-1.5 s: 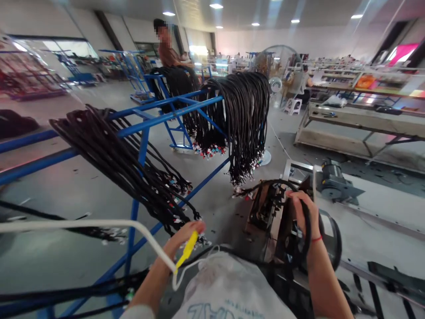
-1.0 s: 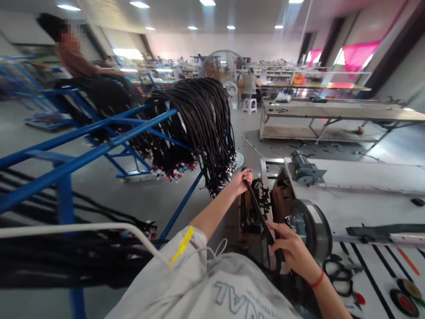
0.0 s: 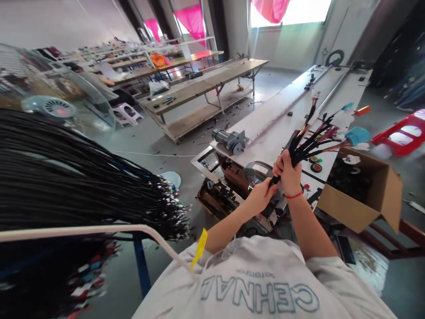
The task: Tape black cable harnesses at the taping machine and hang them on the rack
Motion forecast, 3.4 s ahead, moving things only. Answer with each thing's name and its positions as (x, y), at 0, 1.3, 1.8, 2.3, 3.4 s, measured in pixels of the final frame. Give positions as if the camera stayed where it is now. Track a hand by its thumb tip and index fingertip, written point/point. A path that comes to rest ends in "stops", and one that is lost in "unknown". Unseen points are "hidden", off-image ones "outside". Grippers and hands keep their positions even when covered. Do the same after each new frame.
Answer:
black cable harness: (278, 177) (248, 196) (251, 188) (259, 178) (249, 192)
left hand: (280, 186)/(277, 188) (244, 201)/(241, 207) (245, 181)/(246, 187) (255, 178)/(258, 185) (248, 195)/(250, 201)

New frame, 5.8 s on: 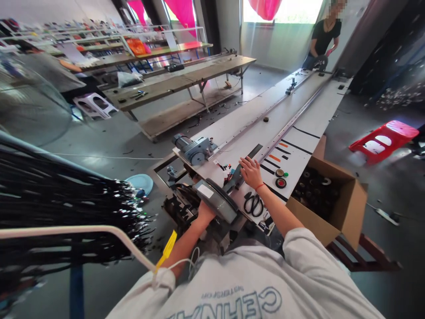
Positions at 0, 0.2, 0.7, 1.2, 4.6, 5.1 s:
black cable harness: hidden (205, 209) (192, 228) (176, 249) (211, 211) (216, 209)
right hand: (245, 167)/(241, 165) (281, 178)/(282, 173) (282, 182)/(286, 178) (280, 182)/(285, 179) (269, 203)/(284, 208) (269, 203)/(285, 208)

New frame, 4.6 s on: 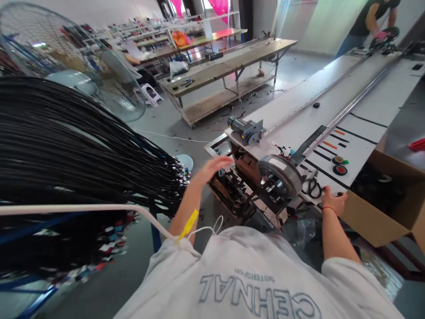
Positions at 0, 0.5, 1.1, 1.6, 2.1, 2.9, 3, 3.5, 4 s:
black cable harness: (259, 189) (265, 187) (262, 193) (264, 194) (261, 192) (265, 187) (267, 189) (260, 198) (259, 195)

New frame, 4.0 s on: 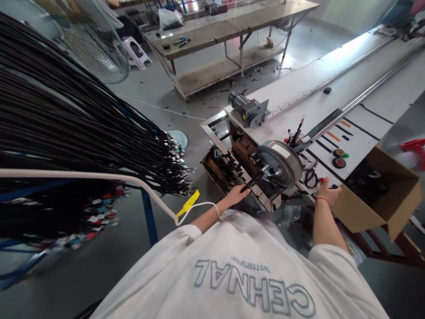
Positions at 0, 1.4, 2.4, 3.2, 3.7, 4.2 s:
left hand: (250, 190)/(248, 195) (243, 198)/(239, 198) (246, 191)/(242, 198) (257, 186)/(255, 188) (259, 185)/(254, 188) (244, 198)/(240, 199)

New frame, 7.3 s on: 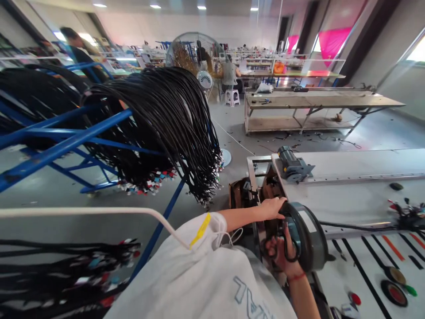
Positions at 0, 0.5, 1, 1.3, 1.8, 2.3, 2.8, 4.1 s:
black cable harness: (339, 226) (339, 231) (348, 238) (342, 243) (340, 240) (345, 240) (343, 232) (341, 229)
black-handled scissors: (279, 243) (307, 264) (331, 283) stops
left hand: (284, 217)/(284, 201) (285, 233)/(288, 243) (298, 250)/(288, 254) (288, 251)/(287, 250) (273, 252)/(264, 251) (272, 243)/(262, 245) (277, 226)/(271, 233) (253, 247)/(249, 250)

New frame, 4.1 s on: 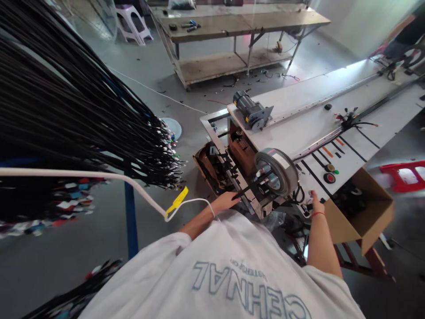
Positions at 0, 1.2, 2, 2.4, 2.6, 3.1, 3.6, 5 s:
left hand: (240, 199)/(237, 203) (253, 193)/(251, 194) (240, 200)/(237, 201) (245, 194)/(242, 197) (250, 191)/(247, 194) (252, 190)/(248, 194) (253, 188)/(248, 196) (251, 192)/(247, 196)

